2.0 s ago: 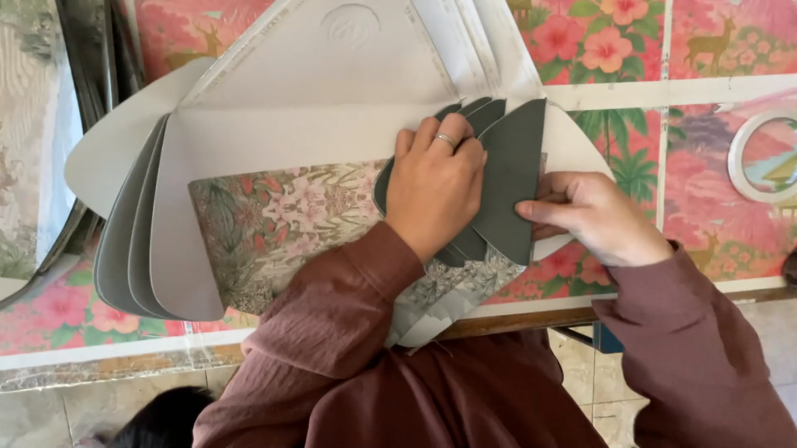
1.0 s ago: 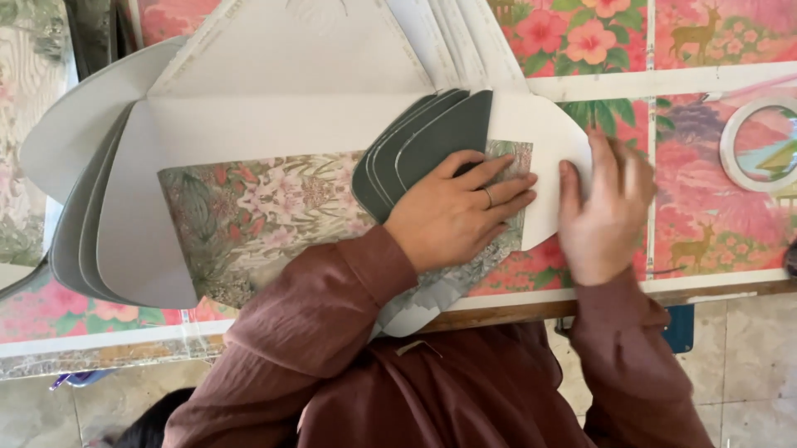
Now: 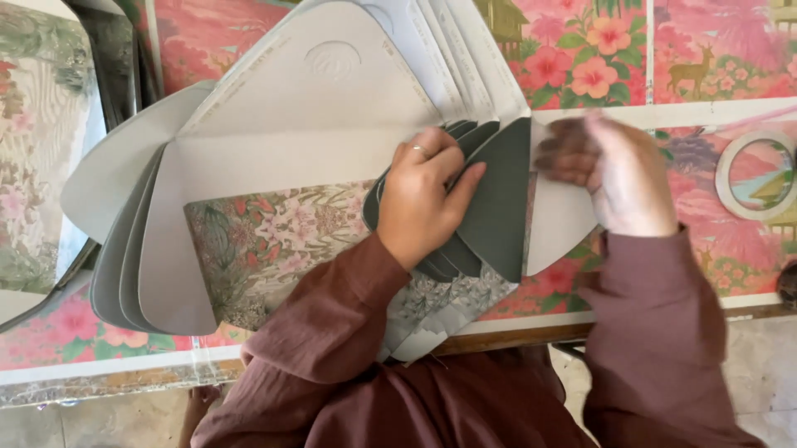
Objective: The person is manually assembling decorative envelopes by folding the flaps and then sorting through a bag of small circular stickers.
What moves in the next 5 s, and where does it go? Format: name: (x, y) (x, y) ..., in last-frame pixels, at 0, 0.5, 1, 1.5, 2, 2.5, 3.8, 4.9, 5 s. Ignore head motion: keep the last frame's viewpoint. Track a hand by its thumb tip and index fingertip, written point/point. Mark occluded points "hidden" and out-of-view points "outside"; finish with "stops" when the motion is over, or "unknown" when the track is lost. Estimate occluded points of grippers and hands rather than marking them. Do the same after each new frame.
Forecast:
thick stack of floral-lined green envelopes: (336, 187) (325, 185) (323, 188) (326, 184) (310, 192) (311, 193) (305, 194) (307, 192) (284, 191)
left hand: (479, 165)/(453, 183) (471, 164)/(455, 178) (474, 161)/(458, 184) (513, 186)/(526, 169) (511, 232)/(507, 234) (509, 236)/(520, 222) (462, 162)/(461, 186) (537, 235)/(532, 234) (515, 224)/(511, 226)
right hand: (594, 107)/(552, 131) (518, 149)/(523, 147) (513, 229)/(505, 223) (592, 199)/(611, 170) (575, 187)/(598, 163) (614, 159)/(596, 124) (519, 188)/(526, 194) (560, 186)/(596, 158) (558, 184)/(590, 158)

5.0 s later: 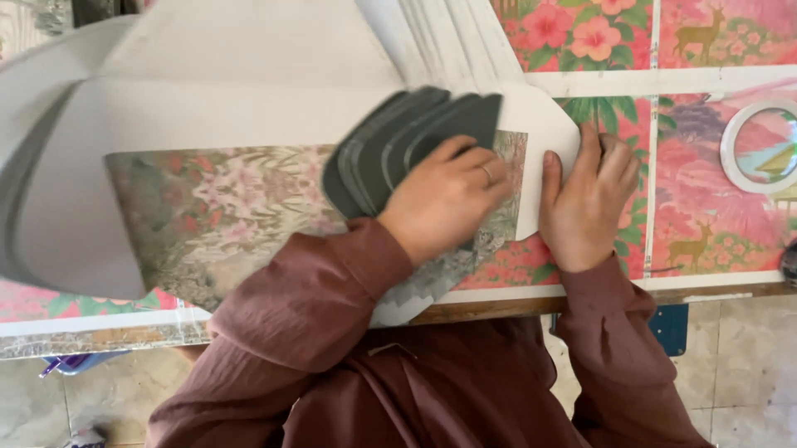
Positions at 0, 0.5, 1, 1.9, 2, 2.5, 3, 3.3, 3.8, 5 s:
thick stack of floral-lined green envelopes: (268, 152) (271, 149) (277, 151) (277, 151) (277, 152) (266, 144) (249, 140) (262, 143) (331, 122) (347, 109)
left hand: (502, 190)/(499, 193) (491, 193)/(517, 177) (480, 125)/(453, 132) (463, 117)/(446, 136) (462, 120)/(449, 137) (469, 117)/(470, 110) (507, 188)/(523, 174) (483, 198)/(518, 182) (477, 144)/(436, 136) (446, 131)/(418, 148)
right hand: (550, 152)/(584, 125) (634, 105)/(596, 78) (536, 95)/(541, 75) (503, 180)/(506, 180) (497, 186)/(503, 189) (553, 169)/(560, 156) (560, 139)/(584, 117) (643, 108)/(597, 90) (515, 125)/(515, 81) (483, 231)/(526, 232)

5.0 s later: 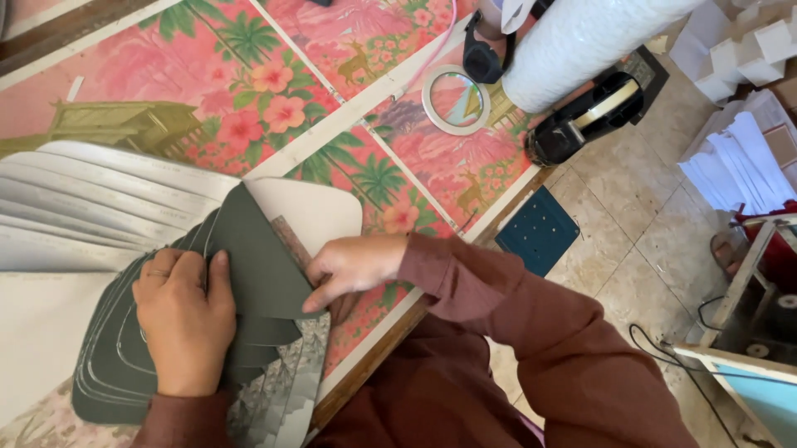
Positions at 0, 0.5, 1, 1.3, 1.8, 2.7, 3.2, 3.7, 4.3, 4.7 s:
thick stack of floral-lined green envelopes: (87, 324) (90, 314) outside outside outside outside outside outside outside outside
left hand: (217, 258)/(204, 289) (290, 307)/(309, 297) (286, 288)/(287, 263) (278, 284)/(280, 276) (197, 256)/(194, 276) (194, 252)/(202, 266) (214, 245)/(213, 237) (285, 285)/(288, 279) (260, 277)/(262, 271) (220, 245)/(198, 259)
right hand: (304, 311)/(341, 282) (308, 215)/(327, 179) (334, 161)/(334, 158) (244, 205)/(237, 169) (257, 163)/(257, 169) (305, 283)/(312, 279) (322, 222)/(324, 207) (312, 201)/(308, 176) (231, 211)/(232, 176) (256, 147)/(251, 158)

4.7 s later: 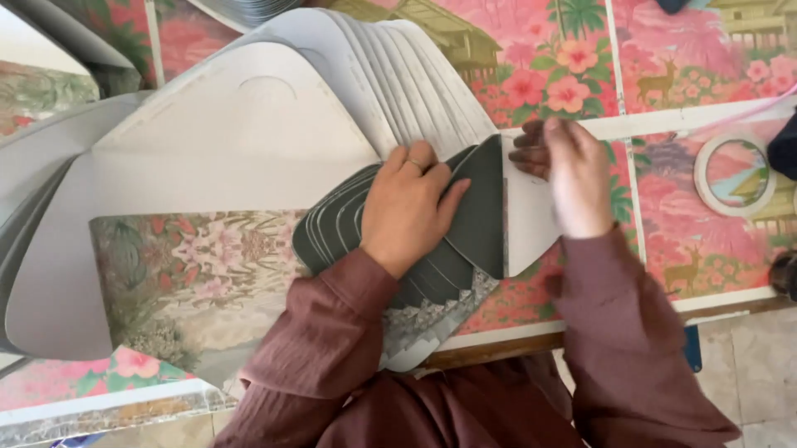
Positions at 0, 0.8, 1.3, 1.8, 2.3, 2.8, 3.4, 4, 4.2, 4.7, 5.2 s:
thick stack of floral-lined green envelopes: (255, 218) (251, 218) (252, 220) (269, 225) (381, 236) outside (495, 68) stops
thin stack of floral-lined green envelopes: hidden hidden (547, 204) (547, 204) (547, 204) (547, 204) (386, 215) (377, 226) (376, 221) stops
left hand: (470, 184)/(440, 183) (447, 174)/(438, 191) (450, 177)/(442, 185) (314, 237)/(295, 221) (539, 298)/(530, 223) (347, 351)/(370, 334) (496, 278)/(506, 248) (466, 270)/(488, 254) (458, 248)/(465, 244) (443, 221)/(418, 238) (437, 214)/(422, 230)
right hand: (555, 120)/(530, 125) (496, 204)/(502, 207) (489, 266)/(493, 273) (522, 250)/(526, 218) (515, 253)/(531, 223) outside (524, 209)/(547, 186) (529, 191)/(504, 162) (487, 202)/(493, 168) (487, 181)/(479, 176) (481, 212)/(478, 211)

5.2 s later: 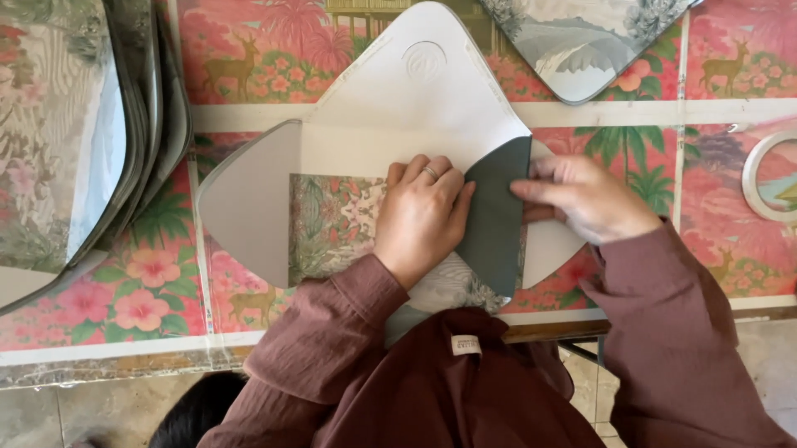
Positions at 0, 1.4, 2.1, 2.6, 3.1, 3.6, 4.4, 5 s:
thin stack of floral-lined green envelopes: (405, 184) (375, 200) (364, 190) (367, 189) (365, 192) (366, 197) (337, 206) (328, 199)
left hand: (472, 185)/(453, 201) (508, 262)/(530, 242) (482, 195)/(453, 198) (468, 186)/(451, 200) (470, 187)/(455, 202) (486, 205)/(491, 186) (491, 260)/(512, 242) (454, 218)/(455, 217)
right hand: (515, 187)/(511, 185) (643, 179)/(624, 174) (560, 145)/(548, 131) (516, 184)/(512, 178) (509, 241)/(501, 243) (561, 222)/(588, 193) (556, 205)/(578, 188) (510, 183)/(523, 147)

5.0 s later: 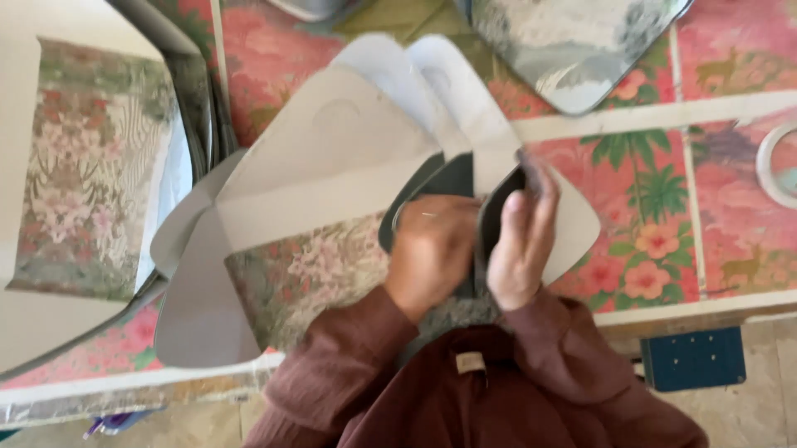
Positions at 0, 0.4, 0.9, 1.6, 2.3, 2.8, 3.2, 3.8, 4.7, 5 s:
thin stack of floral-lined green envelopes: (355, 218) (354, 214) (352, 216) (353, 228) (372, 219) (398, 208) (384, 217) (366, 213) (362, 225) (371, 236)
left hand: (471, 227)/(473, 228) (467, 196)/(446, 212) (469, 193)/(453, 210) (474, 199)/(450, 215) (519, 230)/(522, 237) (530, 248)/(564, 231) (527, 193)/(489, 194) (498, 184)/(481, 200) (498, 185)/(485, 198) (393, 186)/(385, 176)
right hand: (519, 190)/(528, 157) (546, 150)/(523, 156) (506, 216)/(504, 219) (536, 255)/(546, 248) (613, 199)/(624, 195) (669, 158)/(613, 133) (540, 172)/(542, 140) (542, 166)/(531, 167) (536, 274)/(527, 272) (545, 258)/(565, 213)

